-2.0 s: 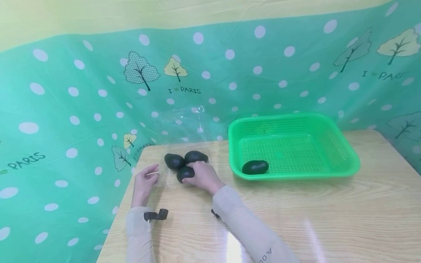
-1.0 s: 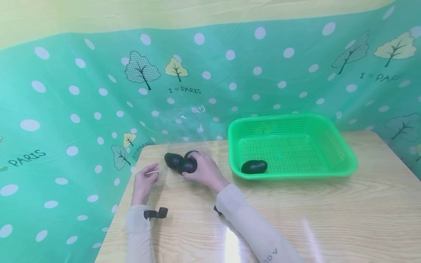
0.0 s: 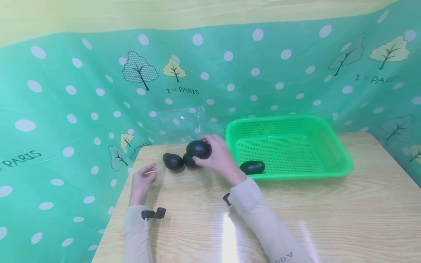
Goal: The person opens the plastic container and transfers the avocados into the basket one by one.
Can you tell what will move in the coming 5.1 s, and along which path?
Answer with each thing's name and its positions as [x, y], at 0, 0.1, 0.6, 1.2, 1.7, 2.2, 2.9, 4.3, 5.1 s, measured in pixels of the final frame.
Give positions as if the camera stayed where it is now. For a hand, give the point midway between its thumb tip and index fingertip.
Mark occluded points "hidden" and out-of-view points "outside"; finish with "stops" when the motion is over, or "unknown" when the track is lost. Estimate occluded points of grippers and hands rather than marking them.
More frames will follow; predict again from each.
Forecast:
dark avocado: [199, 150] [202, 148] [218, 142] [234, 140] [245, 144] [248, 147] [248, 151] stops
right hand: [194, 150] [196, 148] [213, 141] [230, 139] [241, 143] [245, 146] [246, 149] [241, 148] [210, 150]

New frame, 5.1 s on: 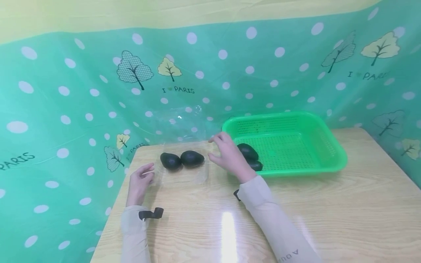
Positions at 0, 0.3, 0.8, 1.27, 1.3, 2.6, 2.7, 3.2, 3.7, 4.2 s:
right hand: [207, 148] [198, 152] [187, 155] [183, 159] [183, 159] [182, 164] [183, 165] [184, 165] [183, 160] [186, 155]

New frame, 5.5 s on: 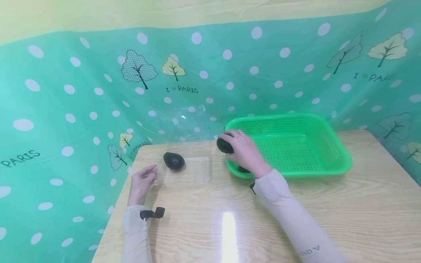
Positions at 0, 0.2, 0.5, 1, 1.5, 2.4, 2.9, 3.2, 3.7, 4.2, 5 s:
dark avocado: [226, 145] [231, 145] [240, 146] [252, 149] [258, 153] [267, 156] [267, 158] [267, 159] [267, 161] [272, 166] [272, 166]
right hand: [220, 146] [225, 147] [233, 147] [246, 150] [255, 154] [262, 157] [262, 164] [262, 164] [262, 159] [255, 147] [222, 140]

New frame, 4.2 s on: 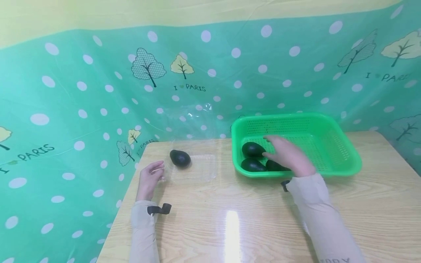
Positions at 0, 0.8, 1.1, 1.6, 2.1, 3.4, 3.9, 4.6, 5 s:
right hand: [262, 146] [229, 139] [216, 142] [204, 146] [193, 150] [175, 160] stops

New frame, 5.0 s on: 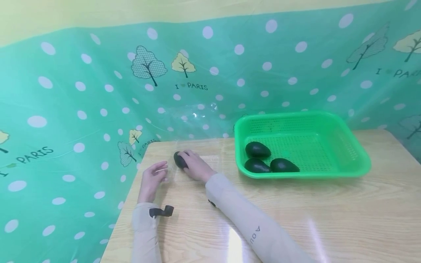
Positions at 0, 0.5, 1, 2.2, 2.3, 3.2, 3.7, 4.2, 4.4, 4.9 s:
dark avocado: [182, 160] [182, 159] [186, 158] [194, 147] [196, 147] [223, 139] [239, 137] [256, 134] [260, 134] [272, 137]
right hand: [177, 161] [177, 161] [180, 159] [189, 149] [191, 149] [218, 141] [235, 138] [252, 134] [257, 134] [269, 138]

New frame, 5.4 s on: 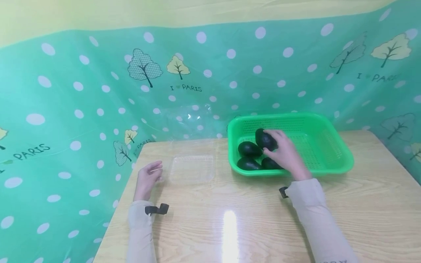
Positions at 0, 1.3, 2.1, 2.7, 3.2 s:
right hand: [264, 140] [267, 145] [268, 146] [270, 144] [273, 145]

